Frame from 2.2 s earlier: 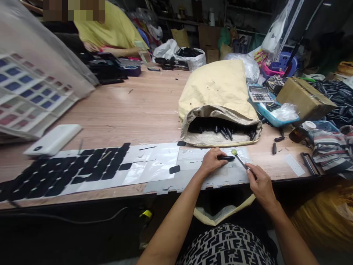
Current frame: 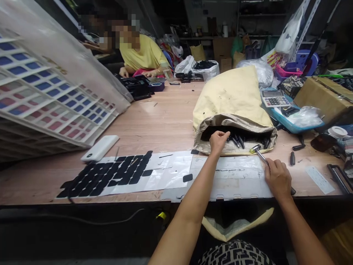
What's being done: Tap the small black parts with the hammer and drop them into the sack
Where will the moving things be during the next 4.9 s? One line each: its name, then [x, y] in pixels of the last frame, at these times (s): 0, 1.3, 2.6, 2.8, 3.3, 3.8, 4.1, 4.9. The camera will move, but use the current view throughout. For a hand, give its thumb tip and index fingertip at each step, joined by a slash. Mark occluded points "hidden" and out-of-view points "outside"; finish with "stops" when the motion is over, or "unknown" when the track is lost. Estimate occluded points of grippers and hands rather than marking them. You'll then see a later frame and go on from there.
small hammer with yellow tip: [264, 160] [257, 173] [263, 165] [263, 166] [262, 165] [262, 164] [262, 165] [262, 174]
small black plastic part: hidden [240, 165] [241, 166] [240, 177] [236, 194] hidden hidden hidden
small black plastic part: hidden hidden hidden hidden hidden hidden [233, 142] [239, 169]
right hand: [269, 165]/[267, 159] [263, 180]/[258, 173] [269, 172]/[266, 165] [268, 172]/[266, 165] [268, 172]/[266, 166] [268, 173]/[266, 166] [268, 173]/[266, 166] [267, 182]/[262, 172]

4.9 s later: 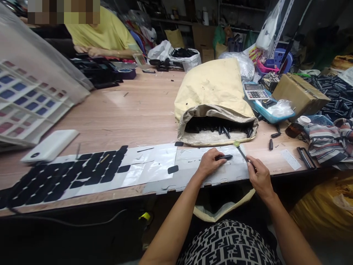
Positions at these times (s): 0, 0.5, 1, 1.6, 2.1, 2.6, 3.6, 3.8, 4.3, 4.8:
small hammer with yellow tip: [245, 158] [236, 168] [241, 163] [245, 152] [244, 152] [244, 152] [242, 153] [243, 153] [239, 163] [236, 167]
small black plastic part: [224, 157] [225, 157] [226, 155] [225, 153] [227, 199] hidden hidden hidden hidden hidden
small black plastic part: hidden hidden hidden hidden hidden hidden [222, 138] [224, 155] stops
left hand: [225, 160]/[225, 157] [224, 158]/[226, 158] [225, 157]/[226, 155] [224, 153]/[225, 157] [226, 198]/[226, 198] unknown
right hand: [249, 164]/[245, 156] [242, 172]/[236, 166] [246, 168]/[242, 162] [248, 157]/[247, 151] [248, 157]/[248, 151] [248, 158]/[247, 151] [248, 160]/[246, 154] [248, 159]/[246, 154] [245, 168]/[240, 161] [242, 173]/[237, 167]

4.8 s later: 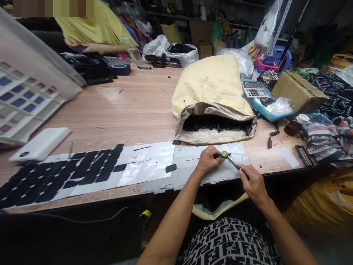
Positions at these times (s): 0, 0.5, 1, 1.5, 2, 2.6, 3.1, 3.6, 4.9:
small hammer with yellow tip: [236, 165] [244, 155] [244, 149] [245, 149] [244, 149] [244, 150] [248, 151] [234, 165] [245, 148]
small black plastic part: hidden hidden hidden hidden hidden [220, 128] [224, 156] [220, 155] [225, 178]
left hand: [222, 158]/[221, 158] [222, 158]/[221, 157] [219, 149]/[219, 159] [225, 162]/[221, 163] [224, 193]/[225, 185] [221, 131]/[217, 133] [221, 159]/[220, 157] [222, 158]/[222, 156] [225, 181]/[224, 177]
right hand: [241, 171]/[236, 165] [248, 159]/[245, 154] [249, 154]/[247, 149] [249, 155]/[248, 149] [249, 155]/[248, 150] [249, 155]/[248, 150] [250, 156]/[248, 151] [240, 172]/[234, 163] [249, 153]/[248, 148]

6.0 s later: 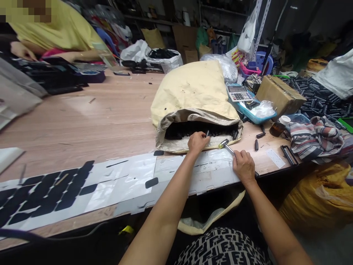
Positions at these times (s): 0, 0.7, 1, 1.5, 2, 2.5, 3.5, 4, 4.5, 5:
small hammer with yellow tip: [231, 152] [229, 154] [221, 167] [224, 166] [232, 153] [232, 153] [231, 154] [232, 153] [225, 169] [221, 173]
small black plastic part: [207, 135] [207, 160] [206, 159] [207, 159] [209, 161] hidden hidden hidden hidden hidden
small black plastic part: hidden hidden hidden hidden hidden hidden [198, 142] [210, 161] stops
left hand: [208, 138]/[207, 138] [208, 162]/[209, 158] [208, 161]/[209, 160] [208, 161]/[210, 158] [208, 163]/[209, 160] [209, 205]/[211, 199] [197, 148]/[196, 146] [208, 165]/[209, 161] [209, 165]/[210, 162] [209, 165]/[211, 164]
right hand: [236, 157]/[235, 153] [234, 159]/[230, 153] [226, 172]/[220, 166] [230, 170]/[225, 164] [237, 158]/[235, 153] [237, 158]/[235, 153] [237, 159]/[235, 155] [237, 158]/[236, 154] [230, 172]/[226, 166] [227, 178]/[221, 171]

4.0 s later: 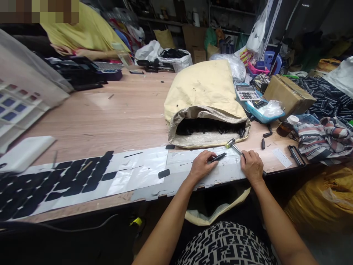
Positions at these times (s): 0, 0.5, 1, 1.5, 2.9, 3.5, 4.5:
small hammer with yellow tip: [239, 151] [232, 165] [228, 169] [237, 162] [240, 150] [239, 150] [228, 167]
left hand: [215, 162]/[216, 157] [216, 161]/[218, 158] [216, 161]/[218, 160] [216, 161]/[218, 158] [205, 127]/[200, 125] [214, 160]/[215, 156] [216, 160]/[218, 158]
right hand: [243, 156]/[242, 152] [237, 169]/[233, 162] [234, 174]/[229, 167] [242, 168]/[237, 162] [244, 156]/[243, 152] [244, 156]/[243, 152] [234, 171]/[230, 167]

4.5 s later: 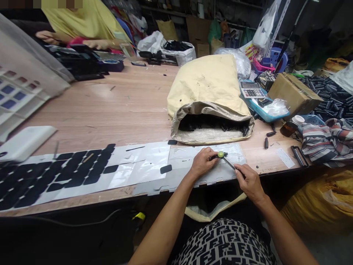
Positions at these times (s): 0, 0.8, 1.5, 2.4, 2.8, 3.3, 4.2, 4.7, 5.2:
small hammer with yellow tip: [232, 166] [243, 151] [243, 151] [242, 151] [243, 152] [232, 162] [240, 152] stops
small black plastic part: hidden hidden hidden [220, 152] [221, 153] [221, 152] [222, 163] hidden hidden
left hand: [219, 157]/[221, 156] [219, 159]/[221, 156] [215, 159]/[213, 154] [216, 153]/[217, 150] [218, 155]/[219, 152] [219, 155]/[219, 153] [220, 165]/[221, 163] [213, 160]/[214, 154] [189, 134]/[190, 131]
right hand: [238, 170]/[233, 165] [247, 156]/[246, 151] [247, 156]/[246, 151] [247, 156]/[246, 152] [247, 157]/[244, 152] [237, 166]/[232, 161] [245, 157]/[244, 153] stops

